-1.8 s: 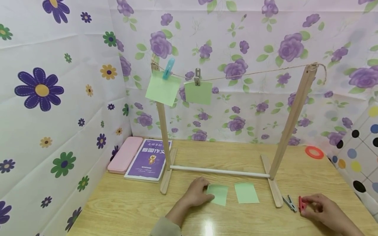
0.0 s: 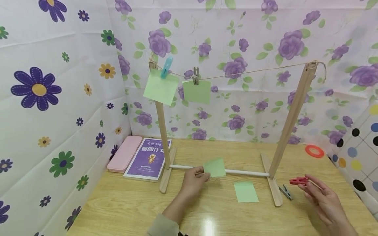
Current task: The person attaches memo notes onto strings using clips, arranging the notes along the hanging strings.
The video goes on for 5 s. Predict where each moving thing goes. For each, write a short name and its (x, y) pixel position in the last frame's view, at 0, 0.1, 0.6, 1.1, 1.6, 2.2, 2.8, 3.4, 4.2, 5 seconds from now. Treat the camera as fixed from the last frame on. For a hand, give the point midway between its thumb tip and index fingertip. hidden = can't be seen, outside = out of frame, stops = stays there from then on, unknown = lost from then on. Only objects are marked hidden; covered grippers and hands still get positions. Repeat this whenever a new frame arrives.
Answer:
green memo note: (215, 168) (215, 166) (217, 159) (217, 149) (221, 141) (223, 126) (226, 117) (229, 109) (229, 101) (227, 96)
red clothespin: (299, 181) (298, 180) (290, 170) (287, 155) (284, 138) (285, 121) (279, 109) (274, 92) (254, 68) (234, 71)
left hand: (207, 171) (207, 168) (206, 159) (206, 151) (209, 143) (211, 131) (213, 123) (216, 117) (214, 110) (213, 105)
right hand: (302, 177) (300, 175) (294, 167) (290, 154) (286, 136) (290, 119) (285, 106) (280, 89) (260, 61) (233, 61)

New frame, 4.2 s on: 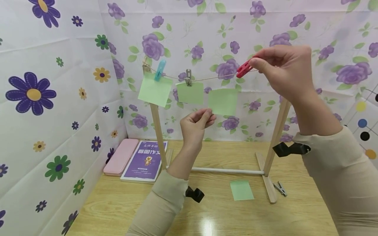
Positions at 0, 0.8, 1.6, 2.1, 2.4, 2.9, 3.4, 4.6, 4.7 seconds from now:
green memo note: (223, 102) (221, 96) (221, 95) stops
red clothespin: (245, 69) (226, 72) (224, 75) (224, 77) stops
left hand: (208, 110) (206, 106) (207, 104) (207, 104) (206, 104) (207, 104) (208, 108) (211, 171) (212, 173)
right hand: (249, 62) (224, 63) (219, 68) (219, 73) (218, 75) (220, 63) (234, 81) (267, 158) (268, 162)

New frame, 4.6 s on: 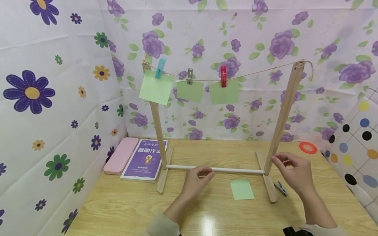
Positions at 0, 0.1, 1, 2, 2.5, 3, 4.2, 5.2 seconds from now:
green memo note: (242, 189) (242, 189) (242, 189) (236, 189) (235, 189) (234, 179) (236, 151) (243, 134)
gray clothespin: (281, 188) (281, 188) (280, 187) (282, 187) (286, 181) (292, 173) (283, 143) (276, 117)
left hand: (211, 170) (212, 173) (227, 180) (227, 188) (226, 187) (223, 177) (223, 150) (228, 137)
right hand: (268, 157) (269, 161) (274, 184) (277, 187) (279, 180) (283, 170) (283, 141) (276, 117)

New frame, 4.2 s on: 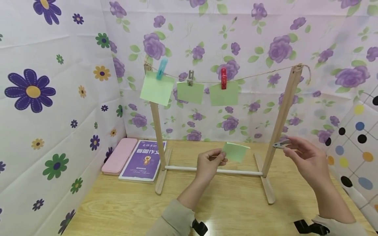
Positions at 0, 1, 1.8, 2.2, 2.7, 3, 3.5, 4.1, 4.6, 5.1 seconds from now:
green memo note: (236, 152) (242, 135) (256, 119) (260, 109) (261, 103) (261, 101) (260, 97) stops
gray clothespin: (281, 144) (274, 119) (279, 99) (282, 86) (279, 65) (269, 64) (268, 70) (268, 73) (266, 76) (266, 76)
left hand: (222, 151) (227, 139) (240, 126) (244, 119) (245, 113) (245, 111) (245, 107) stops
right hand: (281, 143) (274, 119) (281, 95) (286, 81) (283, 58) (272, 56) (270, 63) (270, 66) (265, 71) (263, 71)

